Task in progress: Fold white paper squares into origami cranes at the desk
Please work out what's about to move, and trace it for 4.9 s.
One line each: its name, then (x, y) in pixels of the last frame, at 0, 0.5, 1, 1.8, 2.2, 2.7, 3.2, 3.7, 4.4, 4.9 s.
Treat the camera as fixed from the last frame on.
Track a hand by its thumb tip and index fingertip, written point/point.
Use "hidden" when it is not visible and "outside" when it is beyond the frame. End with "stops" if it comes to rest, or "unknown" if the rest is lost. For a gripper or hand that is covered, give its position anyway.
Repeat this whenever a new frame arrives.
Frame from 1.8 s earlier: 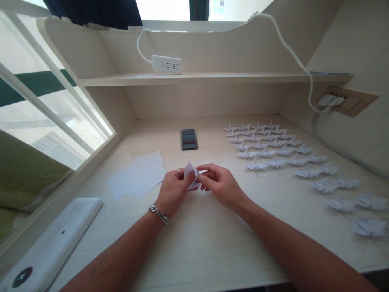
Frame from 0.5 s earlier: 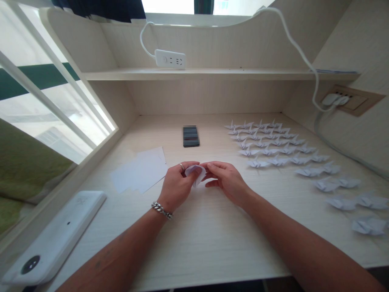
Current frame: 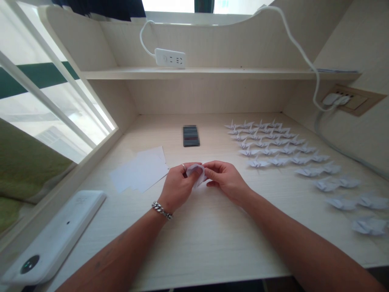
left hand: (202, 168)/(202, 167) (202, 173)/(207, 167) (204, 177)/(205, 165) (200, 172)/(203, 166) (205, 176)/(203, 184) (204, 181)/(202, 189) (204, 178)/(201, 189) (201, 179)/(199, 190) (204, 178)/(203, 187) (200, 172)/(202, 165)

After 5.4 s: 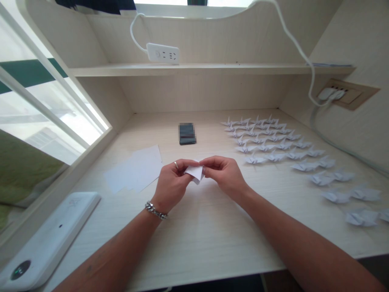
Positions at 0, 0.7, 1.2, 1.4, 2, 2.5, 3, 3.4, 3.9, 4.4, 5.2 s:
left hand: (198, 173)/(200, 166) (199, 173)/(199, 166) (201, 169)/(198, 167) (202, 172)/(198, 167) (201, 176)/(196, 171) (201, 169)/(197, 168) (195, 161)/(199, 166) (200, 167)/(202, 167) stops
right hand: (201, 170)/(198, 164) (199, 169)/(200, 166) (200, 167)/(200, 167) (201, 168)/(201, 166) (203, 169)/(202, 167) (201, 168)/(198, 167) (201, 163)/(201, 167) (200, 168)/(198, 171) stops

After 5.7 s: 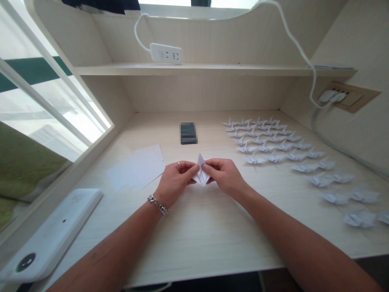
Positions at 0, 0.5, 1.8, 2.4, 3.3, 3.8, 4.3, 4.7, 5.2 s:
partly folded white origami paper: (201, 170) (200, 172) (201, 183) (202, 184) (200, 169) stops
left hand: (201, 165)/(200, 169) (202, 166)/(199, 170) (206, 179)/(204, 182) (204, 177)/(205, 182) (201, 167)/(200, 166) (202, 169)/(198, 161) (206, 174)/(200, 164) (205, 182)/(205, 170) (206, 182)/(205, 171)
right hand: (201, 166)/(196, 169) (200, 166)/(194, 169) (206, 165)/(206, 160) (204, 166)/(203, 163) (199, 171)/(198, 163) (199, 171)/(201, 161) stops

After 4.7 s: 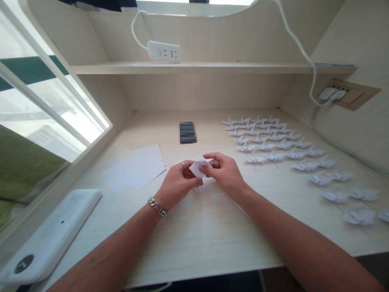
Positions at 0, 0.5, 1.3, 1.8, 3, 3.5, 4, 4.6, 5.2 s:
left hand: (204, 182)/(204, 170) (206, 182)/(205, 170) (198, 167)/(197, 165) (196, 166)/(197, 166) (200, 170)/(199, 174) (197, 164)/(195, 167) (202, 174)/(198, 176) (201, 171)/(199, 172) (197, 165)/(194, 163)
right hand: (199, 167)/(202, 158) (199, 168)/(202, 160) (203, 168)/(200, 165) (202, 166)/(198, 165) (199, 167)/(200, 172) (196, 175)/(200, 171) (196, 184)/(198, 174) (198, 175)/(199, 168) (199, 171)/(201, 159)

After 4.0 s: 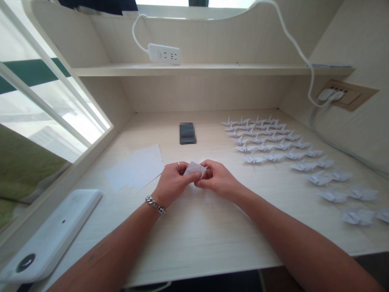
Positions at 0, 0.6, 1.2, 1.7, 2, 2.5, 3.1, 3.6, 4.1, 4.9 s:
partly folded white origami paper: (195, 170) (196, 169) (195, 166) (197, 168) (196, 171) (197, 170) (197, 163) (197, 164) (195, 163) (195, 169)
left hand: (201, 174)/(197, 176) (201, 171)/(198, 172) (197, 165)/(194, 164) (197, 167)/(194, 163) (197, 168)/(195, 165) (193, 165)/(193, 163) (197, 164)/(194, 160) (198, 166)/(194, 159) (191, 161)/(191, 158) (199, 168)/(195, 156)
right hand: (196, 184)/(197, 174) (198, 176)/(198, 168) (198, 171)/(201, 159) (198, 168)/(201, 173) (198, 170)/(200, 176) (200, 167)/(196, 168) (200, 167)/(195, 161) (202, 166)/(196, 160) (203, 167)/(195, 162) (201, 164)/(197, 160)

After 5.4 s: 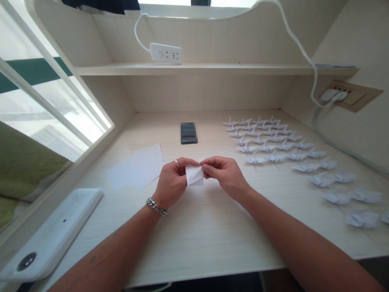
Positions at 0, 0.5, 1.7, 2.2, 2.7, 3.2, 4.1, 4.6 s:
partly folded white origami paper: (194, 175) (195, 170) (196, 168) (197, 167) (196, 168) (196, 161) (193, 161) (191, 162)
left hand: (202, 173)/(199, 167) (198, 165)/(199, 172) (192, 168)/(197, 159) (192, 170)/(196, 159) (193, 171)/(199, 161) (194, 163)/(200, 154) (198, 162)/(198, 158) (199, 157)/(198, 160)
right hand: (201, 168)/(200, 166) (202, 166)/(202, 167) (208, 167)/(199, 162) (212, 165)/(201, 160) (209, 166)/(199, 162) (206, 156)/(196, 155) (201, 156)/(196, 159) (201, 155)/(197, 159)

